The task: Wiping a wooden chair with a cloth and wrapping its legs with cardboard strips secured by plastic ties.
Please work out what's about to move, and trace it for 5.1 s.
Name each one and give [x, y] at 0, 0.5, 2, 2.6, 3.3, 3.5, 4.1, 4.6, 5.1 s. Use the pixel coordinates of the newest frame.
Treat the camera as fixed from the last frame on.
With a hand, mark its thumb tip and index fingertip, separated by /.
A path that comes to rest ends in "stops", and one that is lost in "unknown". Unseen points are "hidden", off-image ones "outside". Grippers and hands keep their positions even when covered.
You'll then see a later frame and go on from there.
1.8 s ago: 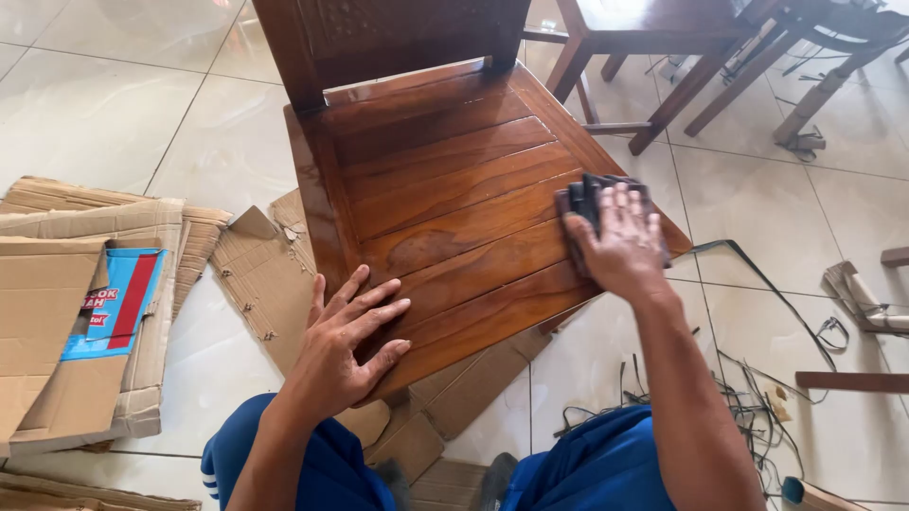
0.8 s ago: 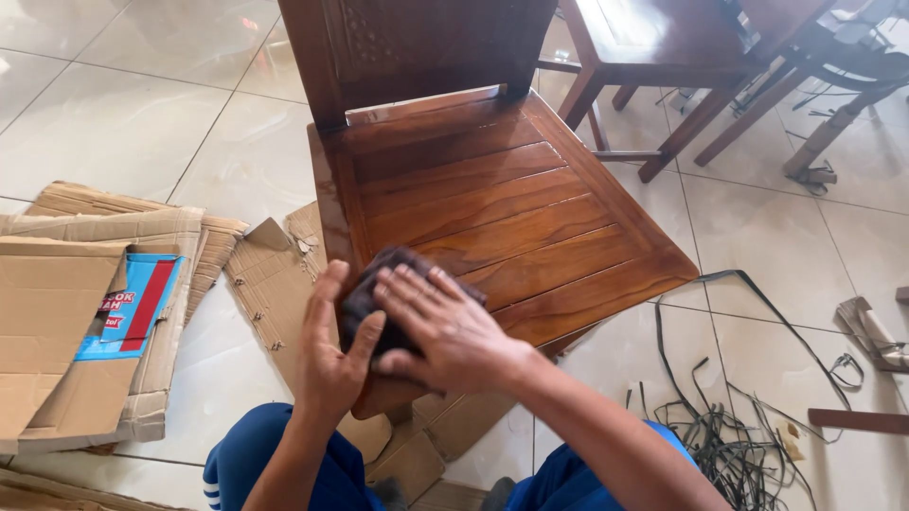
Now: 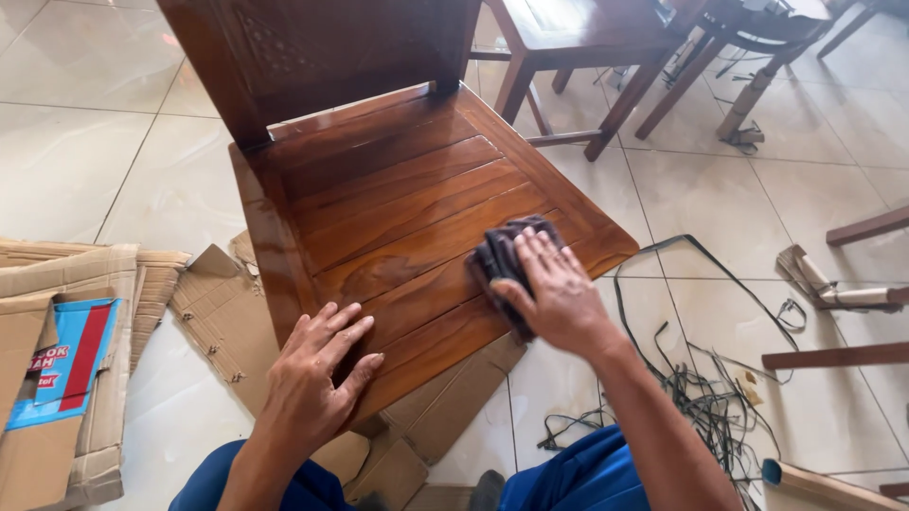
dark folded cloth: [520, 270] [511, 262] [462, 222] [322, 355] [405, 266] [508, 223] [531, 234] [494, 164] [404, 151]
left hand: [381, 360]/[369, 322] [411, 312]/[412, 260] [336, 285]/[309, 244] [279, 276]/[279, 256] [373, 305]/[361, 269] [387, 320]/[372, 272] [388, 333]/[372, 279] [396, 339]/[369, 278] [395, 336]/[377, 290]
right hand: [503, 282]/[520, 240] [470, 269]/[508, 229] [449, 248]/[458, 198] [324, 407]/[287, 335] [400, 307]/[393, 246] [485, 233]/[507, 193] [516, 246]/[529, 204] [480, 169]/[489, 137] [391, 173]/[398, 133]

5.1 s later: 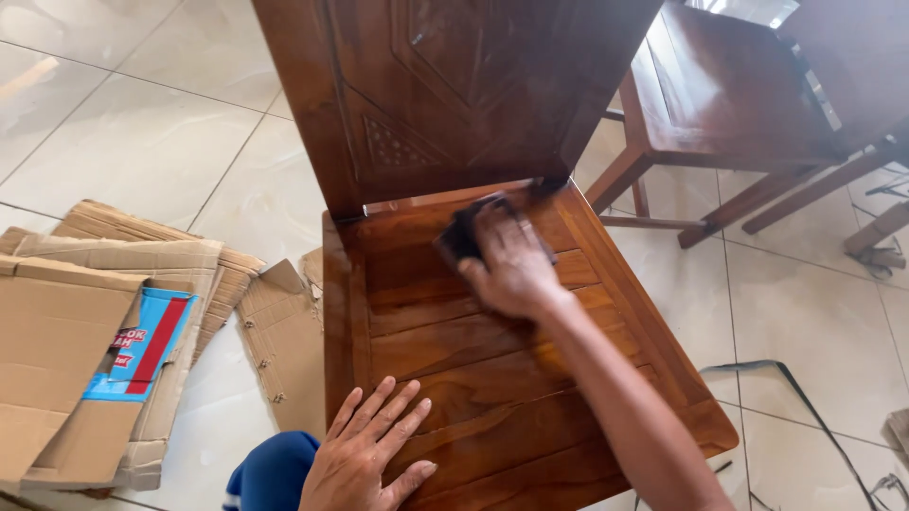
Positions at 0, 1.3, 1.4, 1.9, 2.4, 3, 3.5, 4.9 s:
dark folded cloth: [486, 238] [356, 279] [345, 308] [550, 235] [585, 388] [443, 319] [477, 316] [463, 330]
left hand: [434, 464]/[426, 403] [430, 466]/[425, 416] [429, 460]/[424, 414] [427, 460]/[424, 413] [419, 456]/[416, 411] [404, 443]/[389, 396] [404, 429]/[366, 371] [400, 427]/[368, 368]
right hand: [467, 262]/[483, 216] [343, 306]/[348, 253] [330, 334]/[327, 279] [533, 242]/[559, 213] [567, 406]/[592, 352] [411, 351]/[441, 292] [453, 347]/[480, 292] [405, 353]/[442, 297]

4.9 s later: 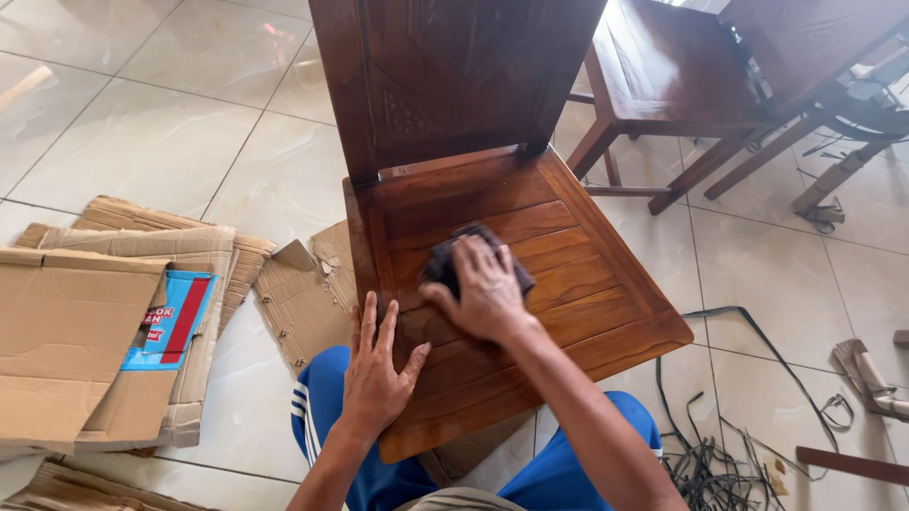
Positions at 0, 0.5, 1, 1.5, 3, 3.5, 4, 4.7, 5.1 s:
dark folded cloth: [473, 265] [465, 268] [463, 254] [567, 314] [473, 211] [407, 275] [588, 154] [529, 52] [478, 135]
left hand: [425, 350]/[393, 303] [425, 348]/[393, 302] [414, 344]/[374, 299] [445, 372]/[423, 319] [463, 306]/[449, 273] [410, 291]/[422, 294] [481, 212]/[464, 194] [489, 211]/[469, 185] [491, 215]/[470, 191]
right hand: [426, 285]/[452, 241] [425, 294]/[452, 247] [431, 278]/[450, 229] [543, 332]/[570, 287] [457, 239]/[451, 197] [411, 318]/[380, 278] [602, 150]/[601, 135] [507, 99]/[525, 52] [474, 165]/[455, 143]

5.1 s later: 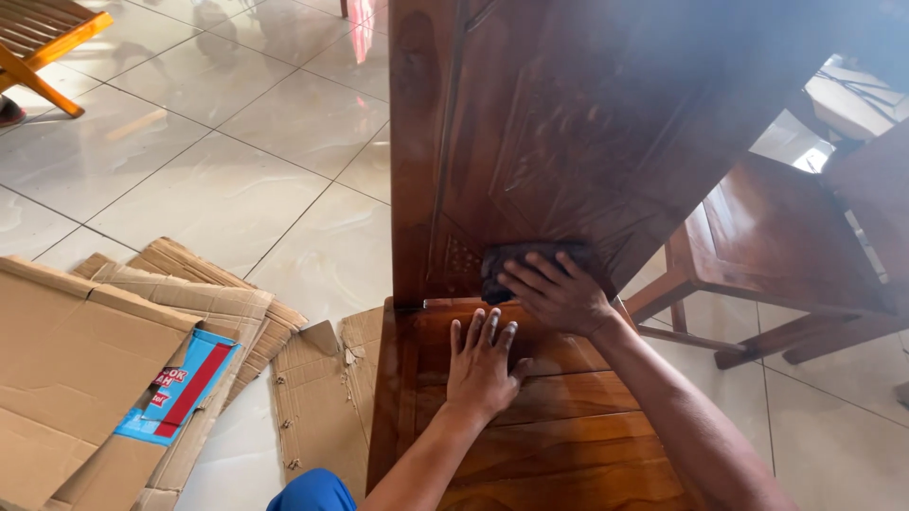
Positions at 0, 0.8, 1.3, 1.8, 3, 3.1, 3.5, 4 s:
dark folded cloth: [531, 270] [438, 229] [404, 255] [446, 207] hidden hidden hidden [581, 239]
right hand: [520, 298]/[505, 275] [443, 256]/[413, 239] [413, 283]/[381, 261] [418, 249]/[419, 201] unknown

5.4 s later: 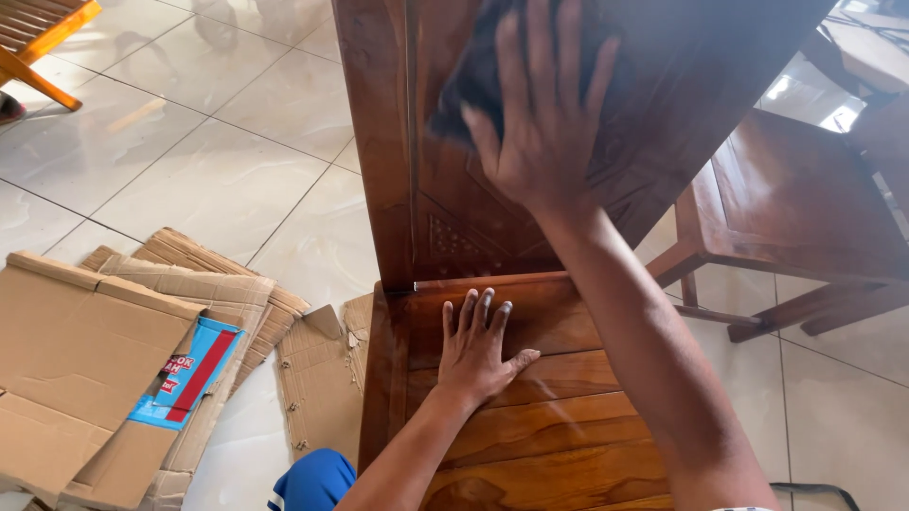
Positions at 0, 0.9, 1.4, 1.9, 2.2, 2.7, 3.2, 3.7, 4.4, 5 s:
dark folded cloth: [511, 74] [560, 213] [626, 83] [569, 270] [594, 324] [443, 343] [581, 362] [431, 482] outside outside
left hand: [539, 354]/[505, 307] [536, 355]/[505, 306] [535, 354]/[509, 308] [532, 358]/[507, 309] [524, 346]/[506, 311] [388, 437]/[371, 400] outside/[382, 455] outside/[370, 460] outside/[396, 504] outside
right hand: [468, 106]/[508, 36] [535, 229]/[575, 192] [587, 83]/[667, 36] [553, 291]/[562, 251] [563, 339]/[576, 296] [404, 391]/[419, 327] [534, 380]/[556, 331] outside/[411, 461] outside/[661, 476] outside

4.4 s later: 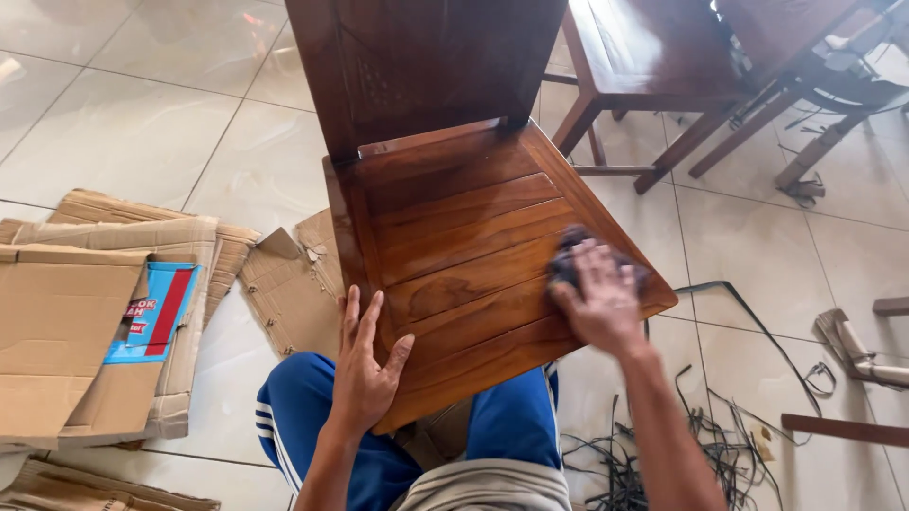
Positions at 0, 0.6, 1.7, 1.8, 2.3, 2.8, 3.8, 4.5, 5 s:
dark folded cloth: [592, 273] [431, 411] hidden hidden hidden [459, 367] stops
left hand: [409, 340]/[379, 295] [371, 357]/[360, 318] [373, 355]/[356, 322] [374, 354]/[357, 321] [367, 338]/[350, 305] [363, 322]/[354, 295] [374, 292]/[375, 273] [385, 335]/[384, 311] [320, 434]/[312, 425]
right hand: [558, 284]/[579, 247] [433, 460]/[398, 410] [489, 405]/[492, 386] [490, 401]/[491, 384] [529, 387]/[526, 378] [555, 356]/[586, 310] [553, 317]/[590, 271] [563, 323]/[588, 276] [472, 371]/[486, 352]

